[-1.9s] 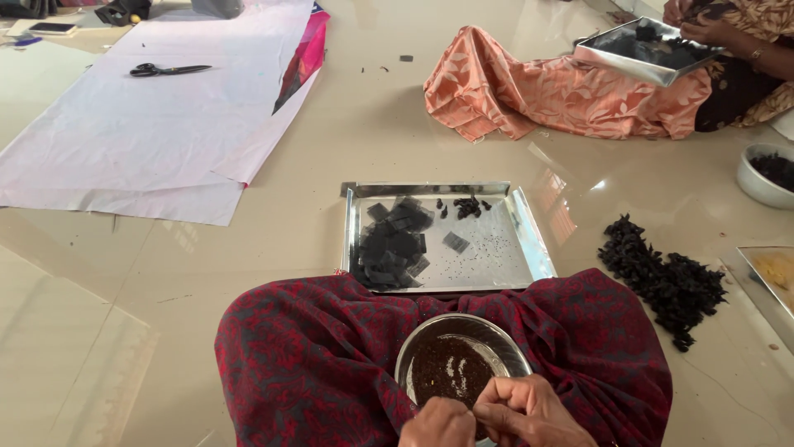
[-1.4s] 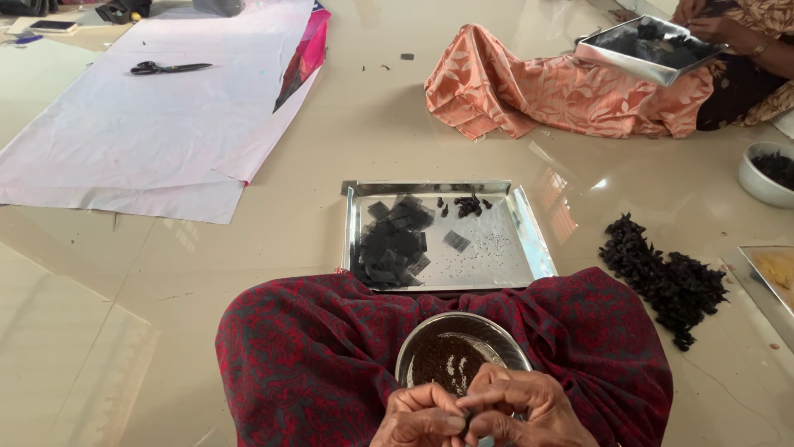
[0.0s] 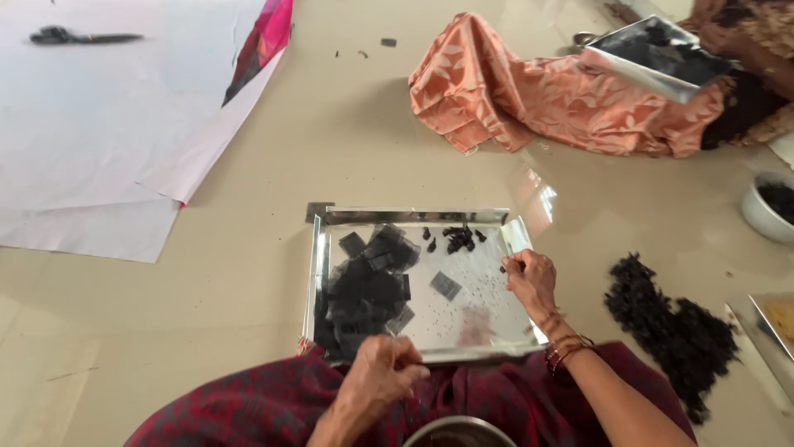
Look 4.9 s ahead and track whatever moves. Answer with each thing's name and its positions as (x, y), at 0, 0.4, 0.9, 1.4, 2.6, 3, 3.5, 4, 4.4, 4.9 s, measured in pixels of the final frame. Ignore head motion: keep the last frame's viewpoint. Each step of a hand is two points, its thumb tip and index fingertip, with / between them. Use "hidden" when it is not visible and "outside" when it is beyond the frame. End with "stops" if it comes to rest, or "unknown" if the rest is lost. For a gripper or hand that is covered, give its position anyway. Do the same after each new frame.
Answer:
black mesh square: (399, 319) (399, 319) (399, 319) (399, 319) hidden hidden hidden hidden (384, 349) (394, 347)
left hand: (428, 375)/(419, 367) (428, 362)/(418, 355) (425, 363)/(417, 359) (415, 362)/(406, 375) (408, 425)/(404, 414) (406, 426)/(402, 417) (407, 423)/(402, 413) (409, 423)/(406, 414) (404, 411)/(403, 405) (370, 365)/(362, 343)
right hand: (504, 260)/(510, 270) (475, 238)/(479, 243) (463, 230)/(468, 237) outside (396, 333)/(399, 327) (394, 335)/(395, 329) (390, 335)/(390, 329) (393, 335)/(398, 330) (400, 327)/(403, 328) (401, 331)/(410, 333)

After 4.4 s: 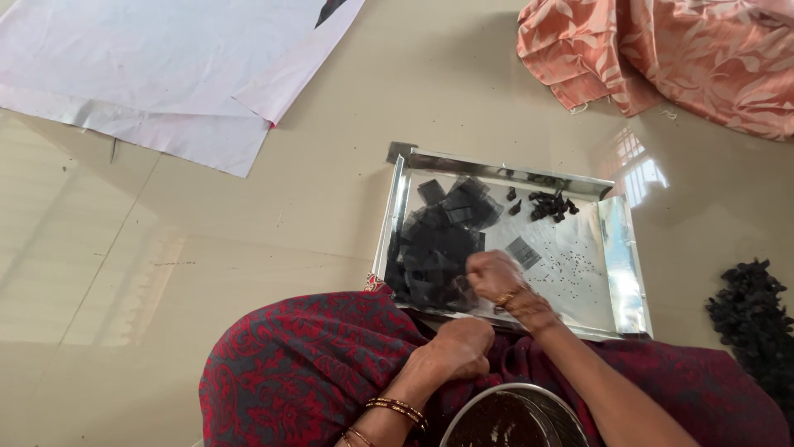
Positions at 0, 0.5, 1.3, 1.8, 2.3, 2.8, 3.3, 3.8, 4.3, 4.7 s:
black mesh square: (463, 293) (469, 293) (495, 274) (507, 282) (503, 283) (510, 289) (509, 297) (498, 313) (498, 301) hidden
left hand: (477, 357)/(475, 351) (445, 305)/(438, 283) (489, 273)/(488, 271) (493, 282)/(491, 276) (496, 289)/(495, 286) (491, 284)/(489, 279) (493, 296)/(489, 288) (488, 318)/(494, 302) (438, 275)/(446, 270) (428, 259)/(431, 248)
right hand: (478, 274)/(481, 276) (476, 278)/(485, 282) (502, 287)/(503, 273) (518, 276)/(503, 283) (507, 293)/(499, 300) (513, 296)/(511, 307) (511, 304)/(511, 315) (503, 311)/(504, 319) (497, 291)/(502, 299) (454, 294)/(467, 285)

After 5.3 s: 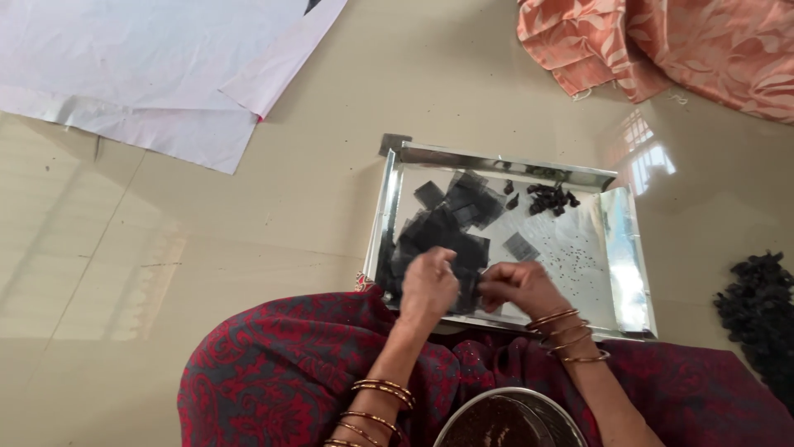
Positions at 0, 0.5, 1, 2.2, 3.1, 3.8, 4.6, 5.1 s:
black mesh square: (475, 288) (487, 281) (482, 282) (520, 257) outside outside outside outside
left hand: (443, 264)/(450, 254) (472, 258)/(473, 258) (473, 276)/(481, 265) (498, 244)/(502, 254) (482, 417)/(542, 437) outside outside outside
right hand: (480, 293)/(485, 293) (504, 278)/(499, 295) (500, 277)/(490, 293) (541, 266)/(527, 274) outside outside outside/(595, 439) outside

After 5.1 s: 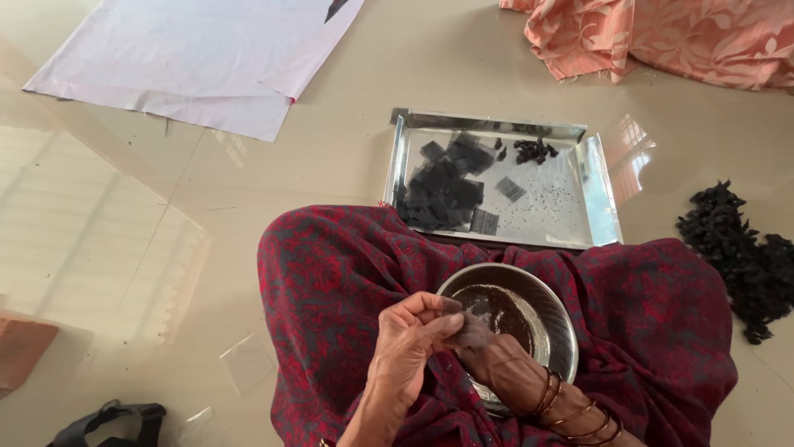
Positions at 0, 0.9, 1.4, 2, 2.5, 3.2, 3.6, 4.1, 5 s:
black mesh square: (466, 325) (483, 334) (482, 337) (479, 335) (468, 327) (480, 336) (472, 334) (488, 345) (486, 332)
left hand: (457, 314)/(454, 307) (485, 333)/(493, 324) (479, 336)/(488, 329) (472, 331)/(483, 325) (457, 320)/(468, 315) (474, 332)/(484, 327) (466, 328)/(476, 322) (475, 339)/(483, 335) (468, 320)/(473, 318)
right hand: (466, 354)/(454, 347) (493, 336)/(484, 324) (496, 339)/(479, 325) (503, 326)/(490, 314) (481, 369)/(486, 355) (496, 338)/(495, 336) (517, 322)/(508, 313) (501, 336)/(495, 331) (512, 328)/(503, 327)

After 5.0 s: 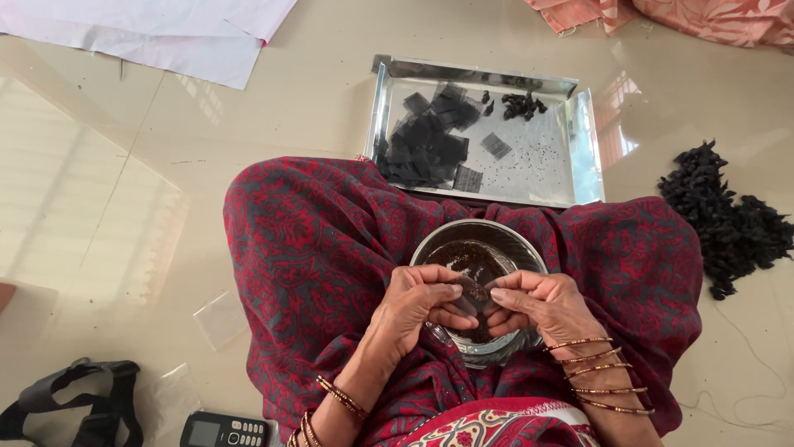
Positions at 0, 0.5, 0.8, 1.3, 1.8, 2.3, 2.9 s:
black mesh square: (475, 298) (477, 298) (476, 300) (480, 293) (483, 297) (480, 291) (490, 289)
left hand: (457, 285)/(463, 283) (456, 286)/(467, 280) (455, 286)/(466, 281) (460, 289)/(469, 279) (470, 291)/(471, 290) (471, 294)/(472, 290) (484, 287)/(476, 287)
right hand: (501, 293)/(491, 292) (505, 296)/(493, 288) (508, 300)/(493, 291) (495, 304)/(489, 290) (496, 294)/(494, 292) (485, 308)/(482, 280) (490, 303)/(487, 274)

